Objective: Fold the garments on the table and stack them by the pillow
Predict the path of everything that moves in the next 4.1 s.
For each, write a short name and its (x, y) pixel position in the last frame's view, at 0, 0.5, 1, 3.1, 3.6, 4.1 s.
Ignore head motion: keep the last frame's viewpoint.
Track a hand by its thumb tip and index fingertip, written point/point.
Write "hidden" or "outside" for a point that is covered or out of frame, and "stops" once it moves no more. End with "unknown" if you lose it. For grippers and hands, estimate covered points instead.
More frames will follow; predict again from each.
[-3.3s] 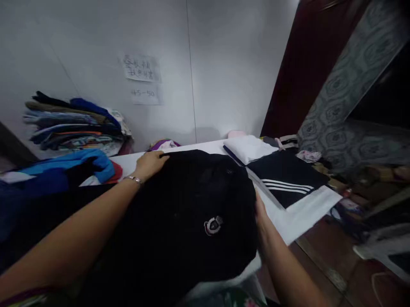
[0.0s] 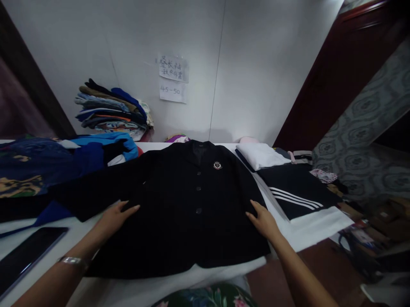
right hand: (250, 212)/(250, 200) (288, 199)/(284, 190) (251, 218)/(254, 209) (270, 213)/(269, 204) (272, 225)/(264, 208) (283, 201)/(278, 195)

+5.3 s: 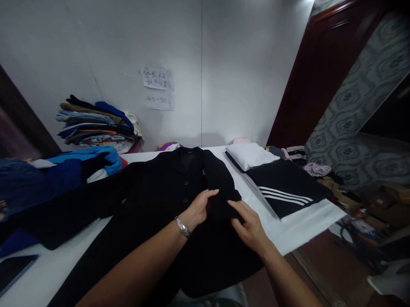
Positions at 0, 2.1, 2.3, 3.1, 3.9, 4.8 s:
black blazer with crest badge: (179, 213) (158, 224) (157, 223) (168, 213) (173, 206) (169, 216)
right hand: (234, 218)/(226, 203) (186, 211)/(190, 196) (185, 213)/(189, 198) (189, 169)/(193, 162) (189, 166)/(193, 161) (188, 194)/(192, 187)

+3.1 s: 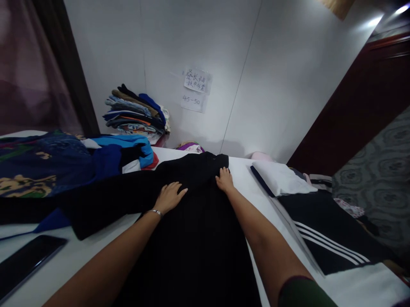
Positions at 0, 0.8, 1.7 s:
black blazer with crest badge: (189, 220) (194, 213) (191, 225)
left hand: (187, 190)/(184, 186) (186, 191)/(182, 186) (186, 199)/(185, 188)
right hand: (217, 177)/(221, 170) (215, 173)/(218, 168) (214, 206)/(217, 197)

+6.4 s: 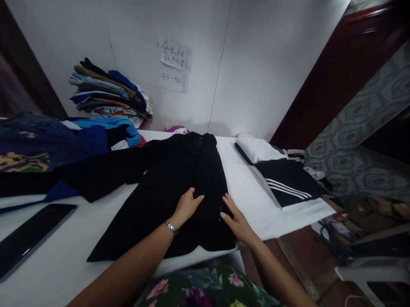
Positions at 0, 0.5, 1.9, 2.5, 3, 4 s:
left hand: (202, 195)/(197, 197) (200, 197)/(198, 185) (198, 206)/(198, 198) (198, 206)/(195, 194) (197, 208)/(202, 200) (198, 209)/(203, 201)
right hand: (222, 213)/(222, 197) (227, 200)/(232, 192) (206, 192)/(208, 182) (211, 178)/(212, 170) (211, 151)/(212, 147) (203, 148)/(207, 147)

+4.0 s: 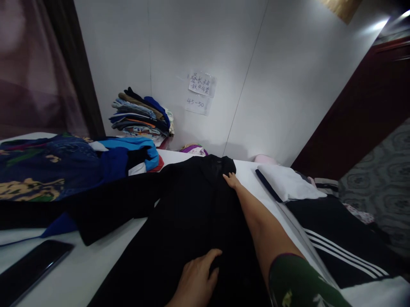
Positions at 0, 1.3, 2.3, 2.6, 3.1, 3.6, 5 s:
black blazer with crest badge: (197, 225) (196, 243) (197, 247) (193, 259) (196, 266) (194, 268) (199, 266)
left hand: (217, 271)/(223, 255) (215, 275)/(217, 254) (101, 166)/(96, 165) (134, 171)/(135, 165) (204, 247)/(209, 226) (174, 240)/(174, 233) (138, 258)/(141, 243)
right hand: (222, 174)/(227, 172) (224, 264)/(224, 239) (223, 263)/(224, 239) (230, 258)/(227, 237) (197, 228)/(194, 223) (193, 240)/(193, 228) (233, 142)/(228, 149)

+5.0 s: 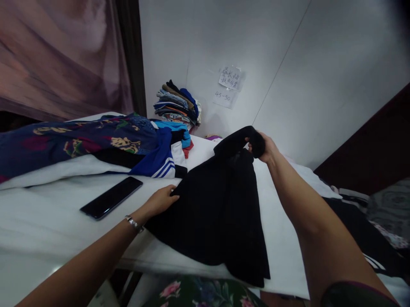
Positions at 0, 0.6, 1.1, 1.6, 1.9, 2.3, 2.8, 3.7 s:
black blazer with crest badge: (218, 209) (232, 211) (230, 208) (230, 207) (229, 207) (228, 202) (232, 203) (228, 209)
left hand: (180, 196)/(179, 190) (234, 215)/(232, 212) (224, 168)/(227, 175) unknown
right hand: (255, 129)/(250, 135) (294, 141)/(287, 143) (252, 196)/(250, 186) (238, 198)/(231, 191) (239, 156)/(237, 156) (232, 154)/(235, 154) (242, 161)/(243, 159) (230, 194)/(231, 185)

